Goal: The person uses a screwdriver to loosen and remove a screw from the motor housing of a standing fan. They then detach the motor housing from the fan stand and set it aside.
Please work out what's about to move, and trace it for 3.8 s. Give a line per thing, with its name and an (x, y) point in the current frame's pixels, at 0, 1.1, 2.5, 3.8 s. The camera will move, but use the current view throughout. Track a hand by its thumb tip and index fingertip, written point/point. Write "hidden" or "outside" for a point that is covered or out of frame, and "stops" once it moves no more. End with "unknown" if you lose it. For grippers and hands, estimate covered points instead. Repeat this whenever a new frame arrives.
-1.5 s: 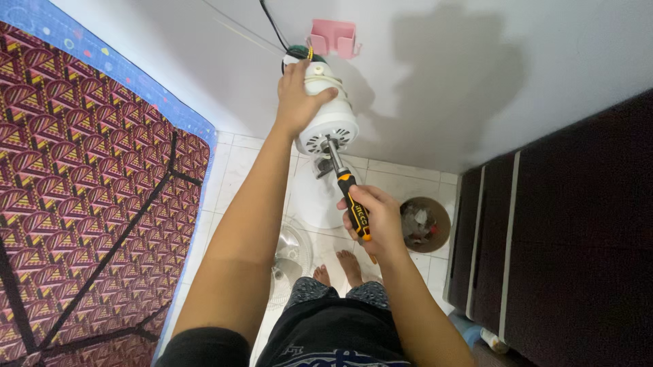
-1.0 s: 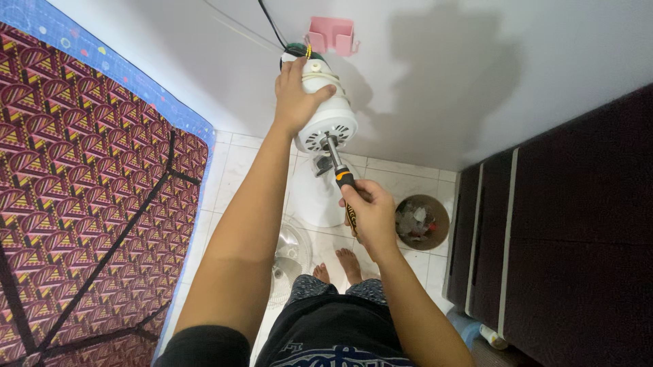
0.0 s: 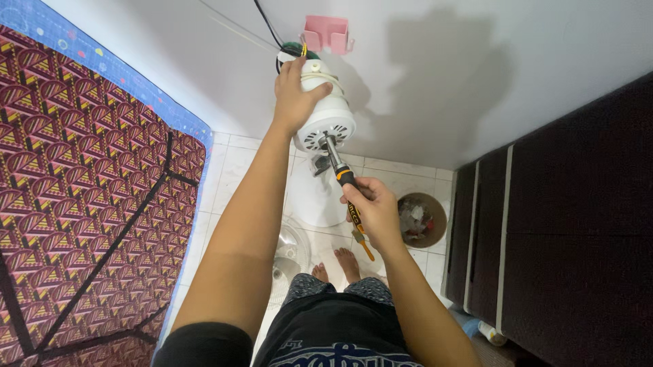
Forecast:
black and yellow screwdriver: (347, 183) (347, 188) (318, 199) (332, 204)
left hand: (328, 89)/(302, 58) (327, 90)/(301, 59) (297, 177)/(297, 168) (288, 175)/(292, 171)
right hand: (347, 187)/(349, 181) (349, 184)/(346, 187) (329, 215)/(326, 191) (341, 224)/(346, 199)

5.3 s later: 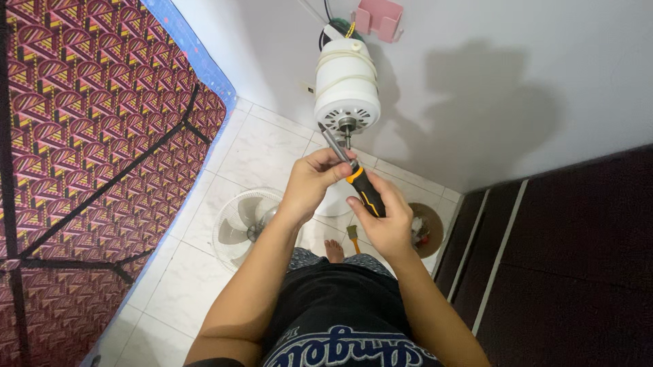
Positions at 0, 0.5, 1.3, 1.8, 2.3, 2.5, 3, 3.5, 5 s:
black and yellow screwdriver: (356, 175) (359, 173) (373, 171) (373, 169) (375, 170) stops
left hand: (349, 168)/(352, 156) (352, 170)/(358, 156) (368, 75)/(343, 40) (370, 77)/(343, 42) (367, 76)/(343, 41) (370, 77)/(344, 40) (373, 79)/(345, 46) (372, 78)/(333, 33) (371, 73)/(344, 46)
right hand: (350, 198)/(369, 172) (355, 199)/(361, 176) (381, 177)/(374, 174) (383, 177)/(373, 175) (386, 176)/(374, 174) (388, 174)/(373, 176) (390, 174)/(370, 172) (388, 170)/(375, 173) (384, 169)/(379, 166)

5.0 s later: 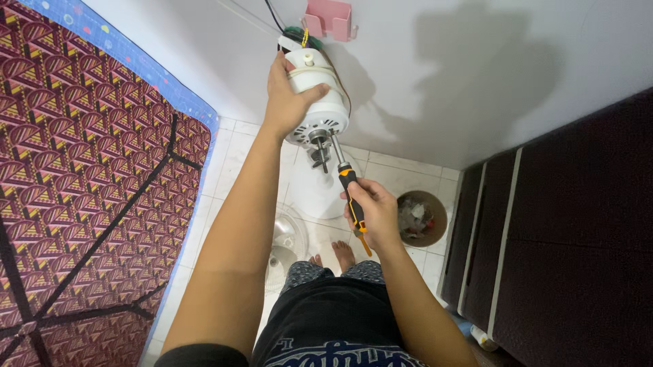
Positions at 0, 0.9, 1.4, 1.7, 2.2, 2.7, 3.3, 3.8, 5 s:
black and yellow screwdriver: (349, 182) (350, 183) (351, 183) (348, 183) (350, 179) (354, 184) (351, 184) (349, 184) (317, 205)
left hand: (324, 88)/(291, 65) (325, 88)/(288, 60) (325, 87)/(284, 54) (326, 90)/(282, 54) (326, 91)/(280, 54) (325, 92)/(286, 60) (325, 94)/(284, 61) (323, 95)/(284, 63) (315, 202)/(317, 190)
right hand: (354, 185)/(350, 181) (362, 183)/(350, 185) (362, 177)/(344, 191) (354, 182)/(349, 183) (343, 184)/(355, 173) (367, 186)/(341, 192) (349, 193)/(347, 191) (345, 203)/(359, 185) (320, 230)/(333, 206)

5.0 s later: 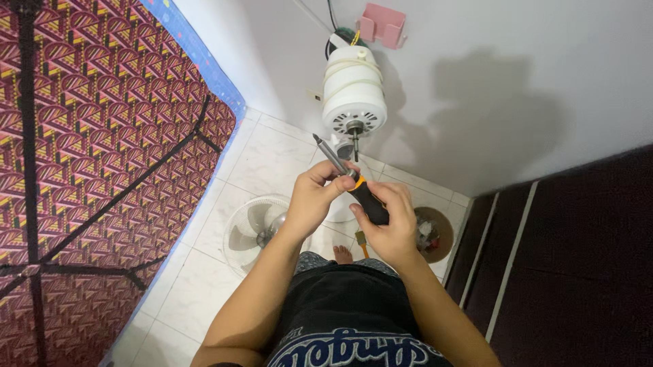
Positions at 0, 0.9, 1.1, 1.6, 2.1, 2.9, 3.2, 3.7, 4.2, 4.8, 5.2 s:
black and yellow screwdriver: (355, 182) (343, 185) (345, 185) (351, 186) (353, 183) (357, 185) (372, 185) (368, 176) (365, 172) stops
left hand: (353, 179)/(355, 170) (332, 183)/(350, 178) (337, 185)/(353, 179) (346, 186)/(360, 183) (347, 182)/(361, 179) (353, 179)/(370, 185) (316, 130)/(318, 120) (347, 96)/(341, 71) (349, 95)/(342, 71) (351, 95)/(346, 71) (354, 93)/(348, 70)
right hand: (353, 206)/(372, 183) (348, 211)/(343, 205) (344, 214)/(348, 194) (347, 209)/(363, 189) (349, 207)/(365, 188) (351, 213)/(354, 195) (380, 189)/(363, 191) (376, 178)/(359, 183) (377, 176)/(357, 182) (374, 169)/(355, 176) (375, 167)/(357, 176)

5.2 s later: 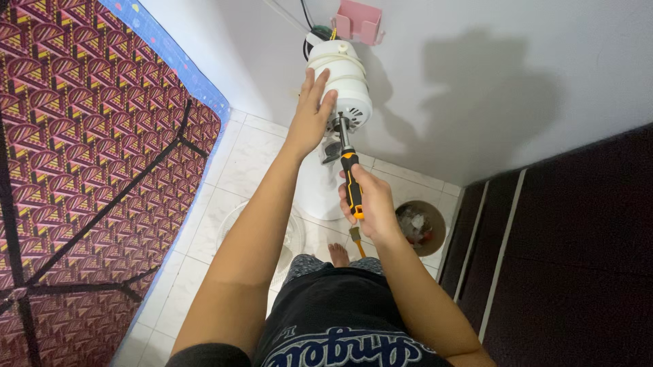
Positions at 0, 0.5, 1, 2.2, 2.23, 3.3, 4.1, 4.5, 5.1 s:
left hand: (333, 93)/(326, 70) (334, 95)/(327, 71) (318, 97)/(302, 75) (319, 125)/(319, 124) (319, 125)/(319, 123) (320, 123)/(318, 123) (315, 114)/(296, 109) (316, 114)/(298, 110) (315, 116)/(306, 117)
right hand: (358, 165)/(342, 175) (351, 170)/(344, 177) (362, 179)/(346, 175) (360, 168)/(338, 167) (358, 169)/(341, 168) (345, 168)/(339, 164) (361, 160)/(333, 163) (354, 158)/(341, 163) (355, 152)/(330, 162)

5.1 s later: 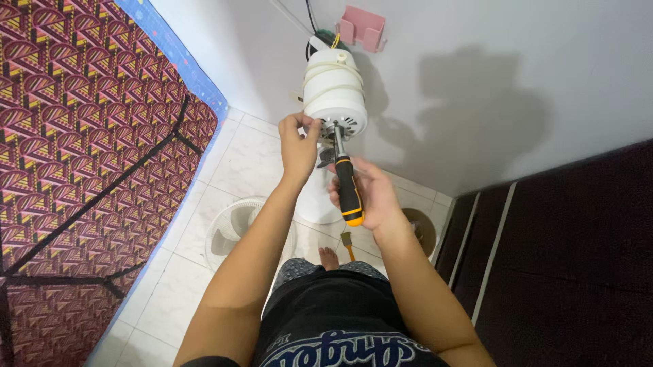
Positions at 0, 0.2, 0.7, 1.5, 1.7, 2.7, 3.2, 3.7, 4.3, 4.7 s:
left hand: (318, 122)/(309, 122) (319, 123)/(310, 123) (320, 121)/(325, 127) (325, 125)/(327, 124) (324, 126)/(327, 125) (323, 127)/(328, 126) stops
right hand: (357, 159)/(331, 168) (356, 168)/(333, 165) (362, 164)/(333, 164) (356, 167)/(329, 159) (352, 167)/(336, 166) (356, 173)/(331, 167) (356, 172)/(341, 163) (356, 171)/(339, 172) (346, 179)/(343, 171) (353, 177)/(339, 171)

